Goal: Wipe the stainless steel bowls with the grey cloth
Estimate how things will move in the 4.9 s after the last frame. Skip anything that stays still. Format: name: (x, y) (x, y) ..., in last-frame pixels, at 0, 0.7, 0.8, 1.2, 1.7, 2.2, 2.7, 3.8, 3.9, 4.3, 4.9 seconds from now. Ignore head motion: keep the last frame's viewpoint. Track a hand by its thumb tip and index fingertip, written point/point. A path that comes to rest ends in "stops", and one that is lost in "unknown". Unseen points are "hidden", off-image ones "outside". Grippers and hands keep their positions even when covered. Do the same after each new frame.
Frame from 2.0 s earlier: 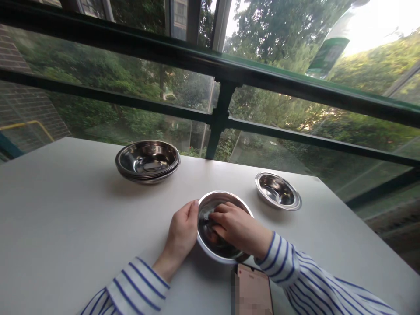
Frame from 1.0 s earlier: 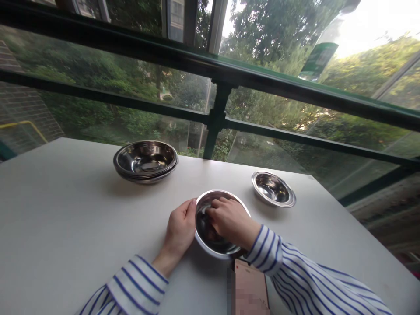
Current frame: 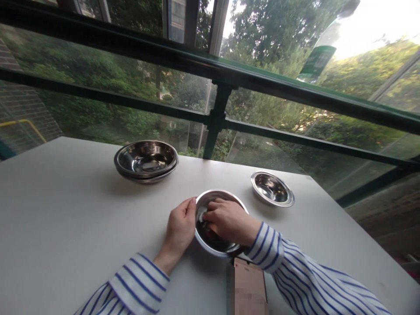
grey cloth: (208, 225) (219, 218) (222, 221) (215, 237) (212, 239) (208, 215) (208, 236) (205, 231) (202, 221) (204, 225) (209, 231)
right hand: (210, 225)/(209, 225) (221, 215)/(222, 219) (225, 220)/(226, 222) (219, 237)/(218, 237) (215, 237)/(215, 238) (208, 214)/(207, 215) (209, 233)/(206, 234) (206, 229)/(204, 229) (203, 222)/(202, 220) (216, 211)/(218, 215) (212, 227)/(212, 227)

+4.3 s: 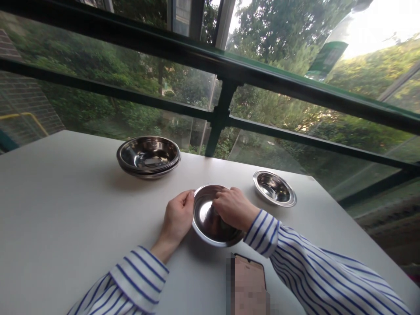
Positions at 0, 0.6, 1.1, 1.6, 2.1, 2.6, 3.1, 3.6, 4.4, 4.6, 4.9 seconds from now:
grey cloth: (205, 220) (209, 226) (217, 231) (213, 234) (210, 232) (202, 228) (208, 211) (208, 209) (212, 208) (203, 213) (214, 212)
right hand: (216, 207)/(218, 211) (212, 223)/(212, 222) (219, 232)/(216, 234) (213, 233)/(208, 234) (210, 228)/(206, 230) (205, 229)/(200, 229) (207, 213)/(206, 210) (208, 213)/(207, 212) (211, 208)/(211, 210) (206, 212)/(205, 213) (214, 210)/(216, 213)

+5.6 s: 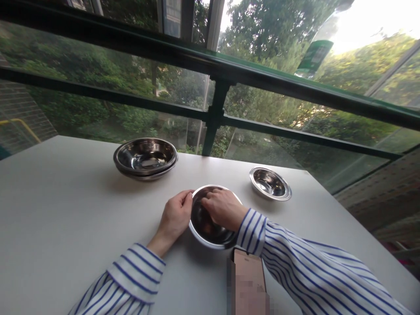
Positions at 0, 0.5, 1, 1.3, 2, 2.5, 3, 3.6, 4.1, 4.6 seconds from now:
grey cloth: (213, 223) (213, 233) (206, 225) (210, 209) (210, 209) (215, 230) (215, 214) (224, 196) (238, 189) (251, 211)
left hand: (194, 193)/(199, 193) (194, 194)/(199, 195) (195, 193)/(200, 194) (195, 194)/(201, 193) (196, 194)/(201, 192) (195, 193)/(200, 195) (195, 193)/(200, 193) (193, 191)/(199, 194) (195, 194)/(200, 202) (196, 193)/(198, 194)
right hand: (209, 208)/(209, 209) (217, 231)/(217, 231) (208, 220)/(209, 221) (210, 211)/(210, 212) (210, 209)/(210, 210) (217, 234)/(214, 236) (215, 211)/(215, 215) (219, 193)/(214, 189) (239, 176)/(234, 170) (262, 217)/(257, 208)

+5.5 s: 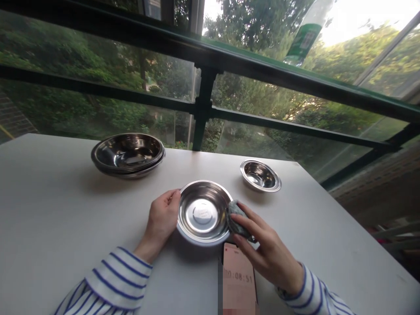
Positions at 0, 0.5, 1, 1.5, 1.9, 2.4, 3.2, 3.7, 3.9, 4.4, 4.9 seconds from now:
grey cloth: (239, 220) (231, 232) (207, 240) (211, 236) (210, 234) (220, 232) (210, 229) (214, 230) (192, 220) (204, 224) (228, 222)
right hand: (238, 237)/(230, 218) (237, 246)/(224, 224) (225, 259)/(210, 240) (223, 254)/(208, 238) (224, 250)/(210, 233) (219, 251)/(204, 232) (205, 252)/(194, 231) (204, 248)/(194, 229) (194, 244)/(186, 227) (202, 243)/(191, 227) (228, 245)/(214, 228)

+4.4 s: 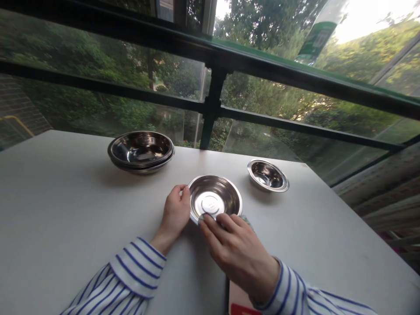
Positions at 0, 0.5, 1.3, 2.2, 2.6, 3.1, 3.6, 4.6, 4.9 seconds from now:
stainless steel bowl: (215, 202) (212, 203) (209, 206) (210, 209) (208, 210) (209, 210) (203, 208) (208, 197) (210, 199)
grey cloth: (211, 220) (234, 219) (236, 215) (246, 214) (255, 206) (239, 220) (236, 209) stops
left hand: (190, 187)/(190, 189) (189, 186)/(191, 187) (192, 183)/(195, 186) (194, 185)/(196, 186) (194, 184)/(196, 186) (194, 184)/(195, 185) (191, 183)/(193, 183) (183, 196)/(186, 191) (188, 197)/(185, 189)
right hand: (209, 238)/(199, 222) (234, 241)/(221, 224) (243, 233)/(229, 218) (254, 217)/(241, 201) (271, 208)/(275, 194) (246, 234)/(235, 212) (250, 220)/(233, 206) (239, 223)/(230, 204) (245, 217)/(232, 202)

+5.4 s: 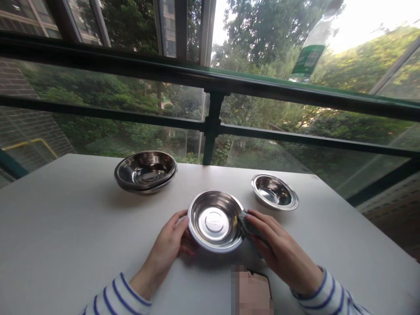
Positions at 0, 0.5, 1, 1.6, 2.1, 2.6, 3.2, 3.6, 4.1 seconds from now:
grey cloth: (245, 224) (244, 233) (244, 224) (244, 218) (241, 210) (227, 195) (220, 193) (219, 193) (214, 191)
left hand: (192, 218)/(194, 213) (195, 220)/(194, 209) (193, 220)/(190, 210) (194, 220)/(190, 209) (195, 219)/(191, 209) (198, 220)/(195, 209) (201, 220)/(200, 210) stops
right hand: (258, 236)/(245, 217) (254, 248)/(237, 233) (256, 241)/(238, 226) (253, 229)/(238, 215) (245, 214)/(234, 206) (230, 200)/(221, 196) (222, 197)/(214, 197) (219, 197)/(213, 197) (206, 206)/(202, 205)

